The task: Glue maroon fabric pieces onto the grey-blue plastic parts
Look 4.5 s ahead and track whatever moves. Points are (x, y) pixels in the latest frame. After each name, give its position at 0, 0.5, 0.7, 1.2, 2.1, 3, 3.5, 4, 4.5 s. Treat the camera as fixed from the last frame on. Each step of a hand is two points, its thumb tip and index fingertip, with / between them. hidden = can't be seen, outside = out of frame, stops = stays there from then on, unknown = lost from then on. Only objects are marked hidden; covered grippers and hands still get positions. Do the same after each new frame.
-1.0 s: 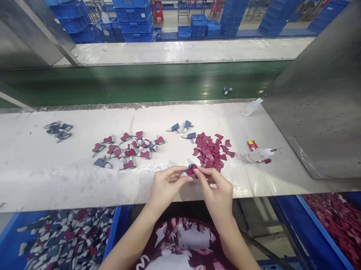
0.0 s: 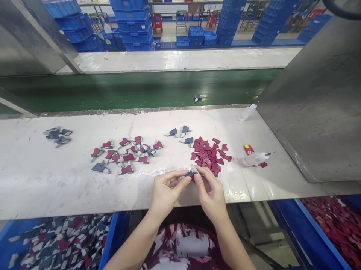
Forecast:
grey-blue plastic part with maroon fabric: (191, 173) (193, 173) (191, 173) (192, 165) (217, 159) (205, 169) (137, 144) stops
grey-blue plastic part: (197, 97) (197, 97) (197, 97) (197, 97) (153, 96) (184, 171) (179, 172) (179, 171) (181, 169)
left hand: (192, 178)/(190, 171) (192, 179)/(192, 174) (190, 179)/(191, 173) (192, 172)/(195, 169) (158, 97)/(155, 93) (176, 179)/(182, 172) (167, 183)/(174, 179) (173, 172)/(176, 169) (177, 172)/(178, 169)
right hand: (196, 174)/(190, 167) (196, 175)/(190, 168) (194, 176)/(189, 166) (198, 168)/(193, 161) (235, 158)/(223, 147) (204, 166)/(208, 162) (144, 150)/(135, 140) (247, 170)/(252, 164) (232, 163)/(241, 154)

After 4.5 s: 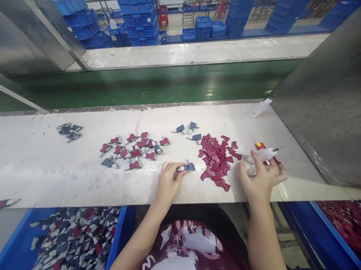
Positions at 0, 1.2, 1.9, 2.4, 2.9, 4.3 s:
clear plastic glue bottle: (264, 154) (213, 178) (220, 180) (214, 178) (210, 177) (270, 160)
left hand: (184, 170)/(185, 166) (182, 172)/(185, 170) (184, 172)/(185, 170) (182, 172)/(185, 169) (184, 172)/(185, 170) (180, 112)/(179, 107)
right hand: (242, 162)/(252, 153) (203, 173)/(204, 167) (211, 174)/(213, 170) (205, 173)/(206, 170) (201, 172)/(202, 168) (262, 156)/(288, 159)

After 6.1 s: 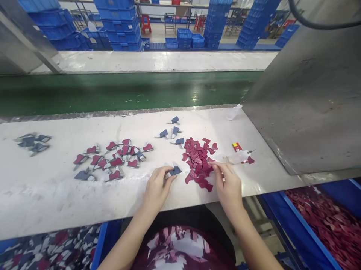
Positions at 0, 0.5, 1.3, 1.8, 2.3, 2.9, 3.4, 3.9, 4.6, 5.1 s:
grey-blue plastic part: (174, 171) (181, 170) (184, 174) (187, 179) (187, 179) (186, 179) (188, 186) (185, 186) (182, 177) (175, 175)
maroon fabric piece: (212, 163) (183, 176) (184, 178) (189, 183) (190, 183) (187, 183) (189, 183) (187, 185) (185, 182) (177, 178)
left hand: (174, 175)/(174, 171) (178, 179)/(179, 172) (185, 182)/(184, 176) (188, 185)/(187, 181) (187, 185)/(185, 177) (185, 185)/(188, 178) (185, 187)/(187, 183) (187, 191)/(190, 182) (181, 182)/(177, 170) (176, 178)/(173, 167)
right hand: (214, 166)/(210, 164) (187, 173)/(188, 171) (189, 178)/(189, 179) (192, 180)/(187, 175) (193, 181)/(188, 177) (190, 178)/(191, 180) (191, 187)/(192, 178) (193, 187)/(188, 189) (189, 180)/(185, 174) (181, 174)/(177, 170)

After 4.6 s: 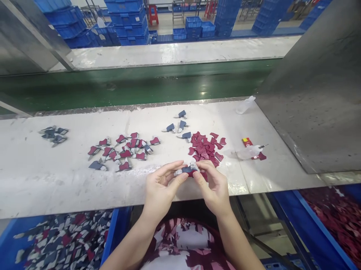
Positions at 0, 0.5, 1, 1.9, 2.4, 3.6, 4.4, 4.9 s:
grey-blue plastic part: (188, 170) (181, 167) (194, 166) (144, 126) (142, 134) stops
grey-blue plastic part: (170, 127) (170, 127) (170, 127) (170, 127) (176, 137) (181, 164) stops
clear plastic glue bottle: (249, 152) (249, 152) (249, 152) (249, 152) (256, 164) (205, 173) (204, 176) (200, 175)
maroon fabric piece: (191, 174) (183, 171) (194, 170) hidden hidden hidden hidden hidden
left hand: (187, 174)/(183, 162) (182, 170)/(180, 159) (194, 170)/(188, 159) (148, 128)/(150, 126) (172, 139)/(175, 137) (178, 167)/(181, 164) stops
right hand: (195, 173)/(191, 167) (187, 167)/(183, 163) (198, 170)/(193, 163) (242, 159)/(249, 151) (236, 162)/(257, 155) (197, 169)/(199, 163) (197, 172)/(197, 167) (193, 171)/(193, 166)

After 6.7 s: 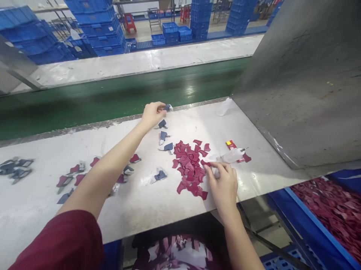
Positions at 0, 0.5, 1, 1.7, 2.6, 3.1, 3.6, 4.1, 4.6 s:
grey-blue plastic part: (160, 175) (160, 175) (167, 180) (168, 195) (175, 195) (170, 193) (169, 197) (168, 190) (169, 205)
grey-blue plastic part: (167, 108) (163, 146) stops
maroon fabric piece: (205, 164) (191, 177) (166, 187) (168, 199) (175, 200) (171, 199) (170, 203) (169, 198) (171, 202)
left hand: (165, 112)/(165, 107) (159, 175)/(155, 164) (161, 188)/(163, 181) (167, 205)/(167, 194) (170, 203)/(174, 195) (166, 202)/(167, 190) (165, 205)/(168, 188) (167, 200)/(167, 184) (166, 206)/(171, 198)
right hand: (206, 165)/(208, 164) (194, 176)/(195, 174) (168, 188)/(170, 184) (173, 200)/(176, 194) (178, 197)/(172, 189) (175, 198)/(168, 187) (174, 198)/(169, 194) (171, 192)/(170, 192) (169, 212)/(173, 195)

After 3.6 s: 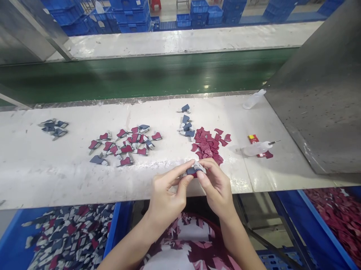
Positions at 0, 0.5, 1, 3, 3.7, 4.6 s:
grey-blue plastic part: (187, 126) (187, 126) (187, 126) (187, 126) (185, 128) (188, 165)
clear plastic glue bottle: (257, 149) (257, 149) (257, 149) (257, 149) (270, 162) (216, 177)
left hand: (189, 176)/(195, 161) (192, 172)/(190, 160) (191, 176)/(195, 171) (135, 128)/(129, 121) (181, 127)/(183, 128) (185, 170)/(186, 164)
right hand: (199, 172)/(194, 168) (194, 167)/(191, 168) (193, 182)/(201, 167) unknown

